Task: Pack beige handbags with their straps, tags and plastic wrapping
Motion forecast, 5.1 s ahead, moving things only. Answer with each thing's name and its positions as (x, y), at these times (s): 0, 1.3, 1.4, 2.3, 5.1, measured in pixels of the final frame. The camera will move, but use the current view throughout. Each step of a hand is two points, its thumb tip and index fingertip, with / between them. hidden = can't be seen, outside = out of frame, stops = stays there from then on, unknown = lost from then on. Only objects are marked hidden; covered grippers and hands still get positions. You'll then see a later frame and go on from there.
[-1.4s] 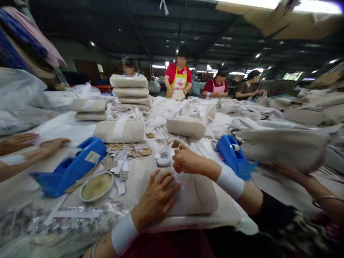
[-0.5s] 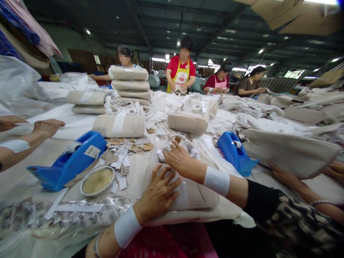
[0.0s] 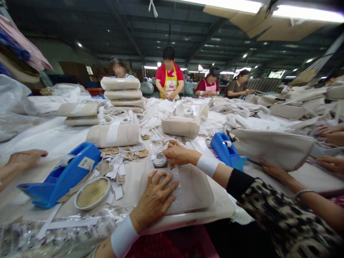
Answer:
beige handbag with wrapped coiled straps: (178, 186) (174, 187) (173, 192) (181, 205) hidden
left hand: (174, 196)/(180, 184) (153, 174)/(146, 166) (150, 181)/(144, 171) (200, 171)/(210, 169) unknown

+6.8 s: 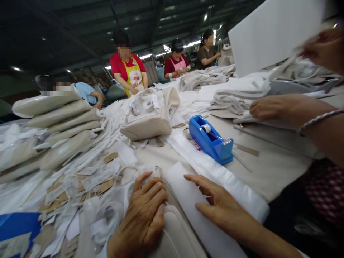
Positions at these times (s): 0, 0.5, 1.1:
beige handbag with wrapped coiled straps: (150, 240) (155, 231) (161, 248)
white foam wrapping strip: (200, 211) (196, 223) (209, 238)
left hand: (161, 203)/(170, 211) (161, 201)/(170, 208) (172, 205)/(186, 192)
right hand: (201, 206)/(184, 178) (184, 212)/(168, 186) (232, 235)/(206, 211)

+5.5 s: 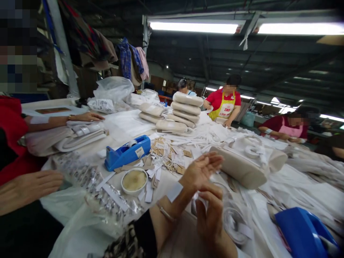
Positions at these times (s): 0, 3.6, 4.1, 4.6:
beige handbag with wrapped coiled straps: (196, 233) (204, 213) (205, 222) (201, 237)
left hand: (209, 164)/(213, 159) (214, 162)/(211, 158) (188, 144)/(186, 139) (177, 163)/(175, 145)
right hand: (200, 199)/(193, 193) (164, 201)/(172, 205) (169, 205)/(175, 209) (177, 200)/(179, 214)

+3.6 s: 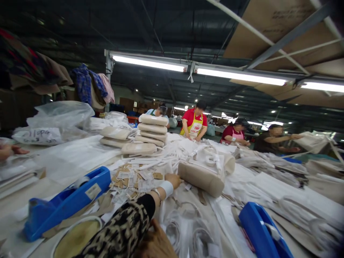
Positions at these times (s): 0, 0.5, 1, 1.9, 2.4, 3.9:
beige handbag with wrapped coiled straps: (180, 249) outside outside outside outside outside
white foam wrapping strip: hidden hidden (133, 197) outside hidden outside
left hand: (183, 180)/(180, 177) (155, 168)/(153, 162) (135, 198)/(135, 174) outside/(139, 254) unknown
right hand: outside outside (137, 252)/outside (144, 246)/outside (136, 254)/outside outside

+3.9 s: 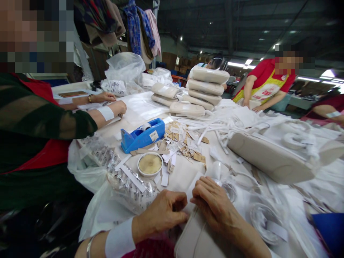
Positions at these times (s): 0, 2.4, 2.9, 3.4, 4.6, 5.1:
beige handbag with wrapped coiled straps: (220, 235) (229, 229) (236, 234) (240, 248) hidden (232, 218)
left hand: (183, 220)/(180, 216) (203, 201)/(202, 201) unknown
right hand: (194, 198)/(199, 206) (187, 197)/(190, 201) (194, 194)/(189, 184) (340, 224)/(319, 204) unknown

